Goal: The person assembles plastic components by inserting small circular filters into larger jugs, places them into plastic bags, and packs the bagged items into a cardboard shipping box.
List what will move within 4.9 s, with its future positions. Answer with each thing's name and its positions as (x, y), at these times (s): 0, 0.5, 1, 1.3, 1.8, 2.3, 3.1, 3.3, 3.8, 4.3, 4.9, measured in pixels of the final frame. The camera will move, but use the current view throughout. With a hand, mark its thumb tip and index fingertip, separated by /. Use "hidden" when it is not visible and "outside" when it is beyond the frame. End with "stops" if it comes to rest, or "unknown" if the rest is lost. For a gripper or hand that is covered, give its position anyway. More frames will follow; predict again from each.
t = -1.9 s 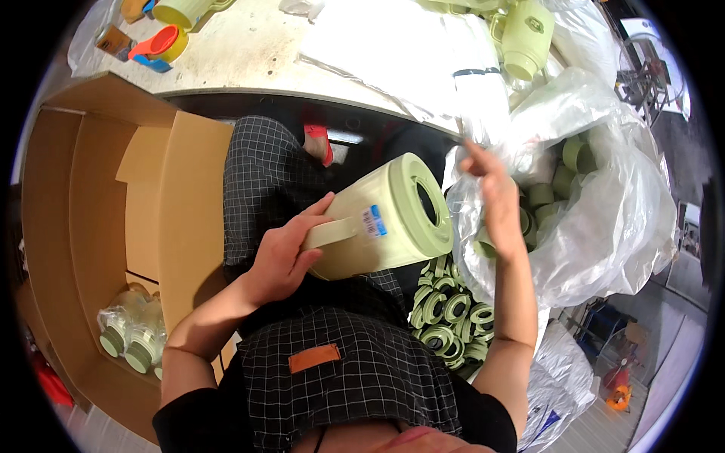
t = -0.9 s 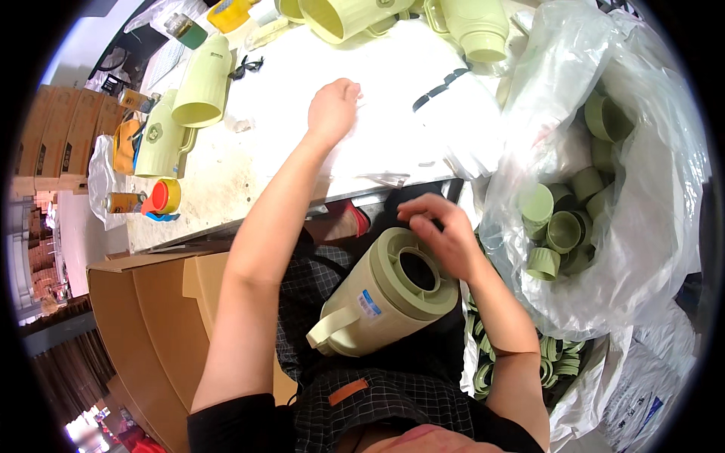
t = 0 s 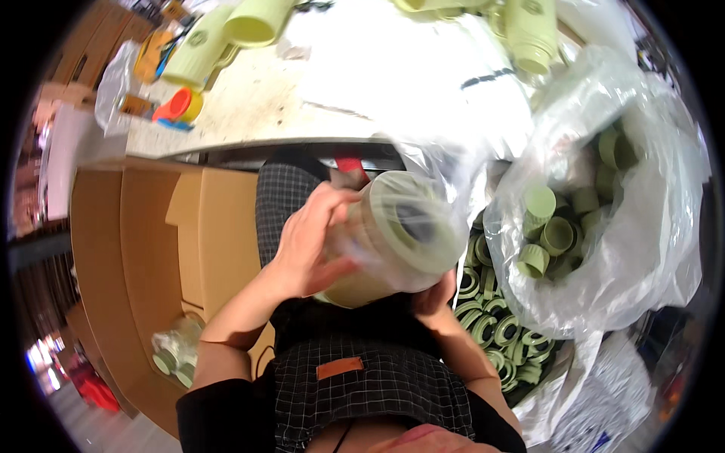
pale green plastic jug: (379, 243) (200, 266) (238, 315) (237, 336) hidden hidden hidden hidden hidden (200, 344) (200, 344)
pale green plastic jug: (261, 17) (261, 17) (261, 17) (261, 17) (255, 35) (248, 132) (340, 229) (399, 236) (344, 218) (383, 243) (376, 265)
green cup-shaped cap: hidden hidden hidden hidden hidden (536, 199) (393, 303) (418, 318) (350, 298) (335, 299) hidden
green ring-shaped jug base: hidden hidden hidden hidden hidden hidden hidden hidden (468, 269) (456, 242) (443, 244)
clear plastic bag: (413, 210) (199, 260) (238, 308) (238, 328) hidden hidden hidden hidden hidden hidden hidden
left hand: (351, 244)/(350, 194) (181, 298)/(164, 284) (225, 297)/(227, 296) (208, 332)/(206, 329) (228, 196)/(225, 167) (184, 177)/(189, 161) (297, 255)/(272, 201) (396, 266)/(391, 184) (302, 222)/(308, 199) (334, 257)/(341, 231) (340, 269)/(350, 234)
right hand: (423, 263)/(424, 247) (328, 327)/(301, 295) (344, 296)/(332, 268) (312, 109)/(319, 86) (277, 29)/(259, 13) (529, 211)/(544, 196) (411, 296)/(413, 265) (473, 271)/(478, 271) (474, 278)/(487, 267) (455, 251)/(470, 232) (425, 309)/(430, 252)

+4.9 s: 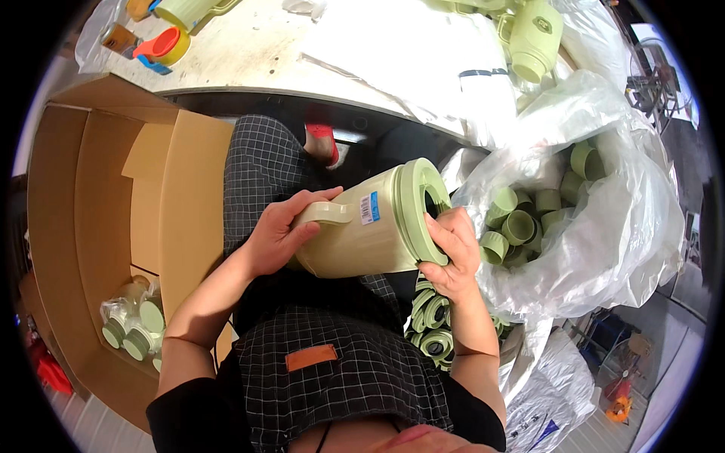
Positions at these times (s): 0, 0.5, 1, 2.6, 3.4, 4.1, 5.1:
pale green plastic jug: (357, 226) (348, 235) (380, 218) (369, 213) (323, 166) (181, 282) hidden
pale green plastic jug: (187, 11) (187, 11) (187, 11) (187, 11) (187, 11) (187, 11) (223, 10)
green cup-shaped cap: hidden hidden (304, 240) hidden hidden (173, 299) hidden
green ring-shaped jug base: (425, 212) (413, 224) (419, 207) (412, 199) (350, 118) hidden hidden
clear plastic bag: hidden hidden (424, 71) (423, 104) (351, 130) (185, 270) hidden
left hand: (322, 226)/(335, 192) (331, 244)/(329, 196) (452, 73)/(448, 66) (421, 136)/(422, 125) (287, 234)/(275, 200) (159, 272)/(167, 273) (209, 117)/(196, 93)
right hand: (412, 271)/(420, 215) (408, 238)/(420, 195) (415, 233)/(432, 180) (424, 149)/(432, 147) (331, 249)/(337, 219) (278, 251)/(258, 225) (259, 50)/(268, 27)

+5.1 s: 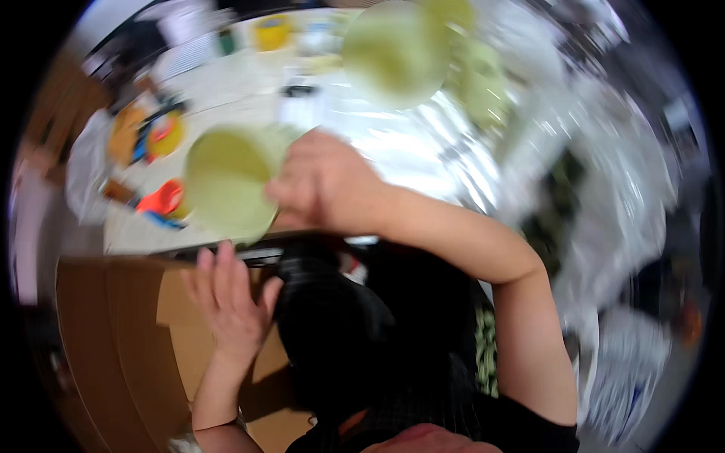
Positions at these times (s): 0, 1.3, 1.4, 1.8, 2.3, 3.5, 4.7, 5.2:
pale green plastic jug: (238, 181) (398, 278) (398, 290) (424, 301) (410, 306) (425, 321) (428, 333) (426, 328)
green cup-shaped cap: hidden (490, 277) (464, 304) (449, 365) (402, 362) hidden hidden hidden
green ring-shaped jug base: hidden hidden hidden hidden hidden (485, 266) (472, 314) (471, 317)
left hand: (259, 283)/(244, 268) (349, 312)/(347, 306) (369, 325)/(358, 329) (426, 313)/(395, 242) (391, 321)/(384, 297) (392, 330)/(392, 304) (398, 355)/(392, 327) (404, 340)/(397, 319)
right hand: (286, 215)/(289, 193) (500, 266)/(473, 245) (477, 287)/(451, 273) (441, 345)/(451, 334) (437, 339)/(445, 335) (497, 273)/(490, 261) (461, 337)/(462, 303) (499, 316)/(472, 264)

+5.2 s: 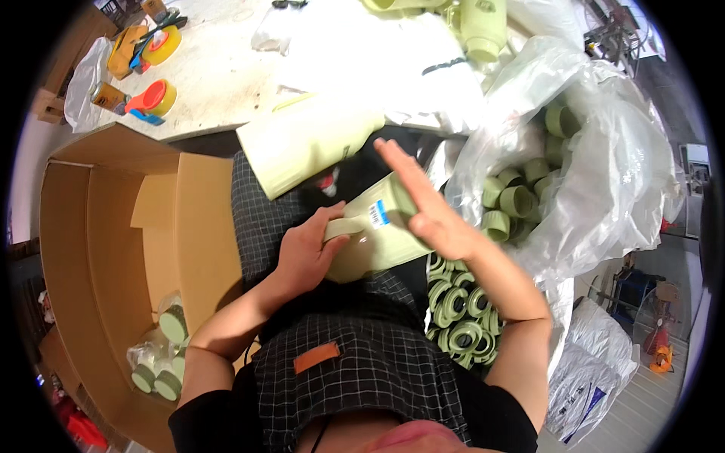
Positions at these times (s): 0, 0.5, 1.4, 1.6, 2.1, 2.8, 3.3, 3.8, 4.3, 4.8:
pale green plastic jug: (374, 230) (374, 230) (394, 178) (358, 215) (360, 218) (360, 218) (343, 194) (129, 270) (191, 299) hidden
green cup-shaped cap: hidden hidden hidden hidden hidden (306, 250) (198, 305) (142, 335) (187, 318) hidden
green ring-shaped jug base: (410, 204) (421, 211) (411, 162) (412, 176) (415, 179) (415, 179) (350, 159) (117, 225) hidden hidden
clear plastic bag: hidden hidden hidden (363, 72) (362, 79) (405, 122) (344, 168) (120, 261) (189, 279) hidden
left hand: (344, 233)/(340, 209) (349, 244)/(340, 211) (412, 96)/(413, 96) (392, 53)/(385, 51) (377, 46)/(373, 55) (362, 125)/(361, 130) (304, 245)/(283, 210) (128, 310)/(130, 298) (173, 294)/(173, 292) (253, 162)/(252, 132)
right hand: (444, 211)/(426, 159) (445, 183)/(411, 157) (402, 184)/(394, 148) (400, 181)/(392, 141) (374, 101)/(357, 104) (453, 137)/(449, 133) (361, 244)/(360, 220) (230, 356)/(180, 329) (406, 46)/(424, 39) (432, 17)/(449, 3)

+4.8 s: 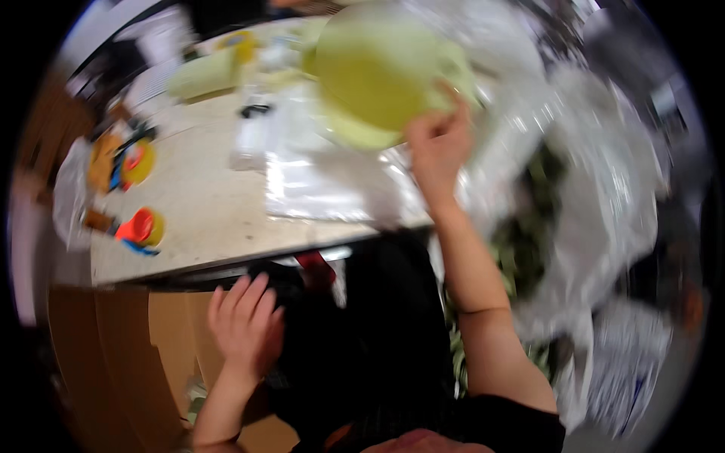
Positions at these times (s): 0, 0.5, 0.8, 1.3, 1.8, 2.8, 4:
pale green plastic jug: (383, 77) (299, 257) (329, 278) (328, 314) (375, 311) (389, 342) (392, 346)
green cup-shaped cap: hidden (498, 252) (443, 258) (404, 344) (407, 374) hidden hidden
left hand: (269, 311)/(263, 288) (246, 303)/(247, 285) (264, 308)/(270, 289) (224, 330)/(269, 288) (374, 351)/(350, 306) (363, 356)/(363, 330) (377, 372)/(366, 338)
right hand: (415, 117)/(429, 94) (497, 264)/(511, 250) (471, 251)/(438, 241) (415, 330)/(400, 315) (441, 366)/(453, 353) (435, 340)/(430, 300) (422, 343)/(428, 301)

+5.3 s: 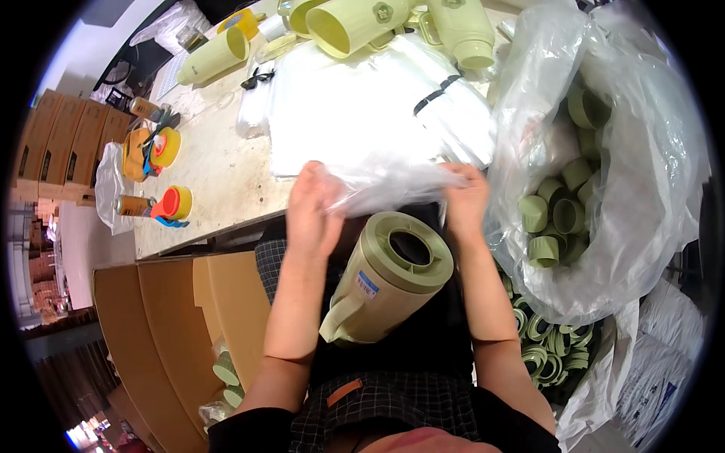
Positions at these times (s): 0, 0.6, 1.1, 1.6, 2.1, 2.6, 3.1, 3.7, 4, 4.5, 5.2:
pale green plastic jug: (379, 281) (351, 276) (208, 329) (217, 310) (205, 303) stops
pale green plastic jug: (462, 28) (462, 28) (462, 28) (460, 16) (379, 303) (371, 286) (350, 301) (364, 283) (387, 289) (379, 300) (373, 323)
green cup-shaped cap: hidden hidden (199, 349) (213, 315) (201, 303) stops
green cup-shaped cap: (543, 251) (543, 251) (543, 251) (543, 251) (543, 251) (538, 243) (441, 298) (375, 337) (346, 352) (338, 357) hidden
green ring-shaped jug base: (408, 250) (360, 232) hidden hidden hidden hidden hidden hidden hidden hidden hidden
clear plastic bag: (387, 185) (360, 254) (210, 319) hidden hidden hidden hidden hidden hidden hidden hidden
left hand: (337, 179)/(337, 173) (324, 338)/(305, 317) (218, 319)/(223, 314) (205, 306)/(210, 297) (310, 304)/(301, 273) (300, 297)/(313, 285) (287, 302)/(301, 292) (354, 313)/(303, 240) (340, 313)/(337, 285) (337, 317)/(342, 291) (355, 339)/(353, 312)
right hand: (438, 176)/(443, 171) (368, 337)/(370, 306) (298, 321)/(274, 290) (462, 59)/(503, 43) (447, 318)/(437, 290) (527, 245)/(553, 230) (436, 321)/(462, 268) (497, 318)/(506, 301) (498, 349)/(501, 337) (493, 347)/(500, 336) (413, 336)/(409, 290)

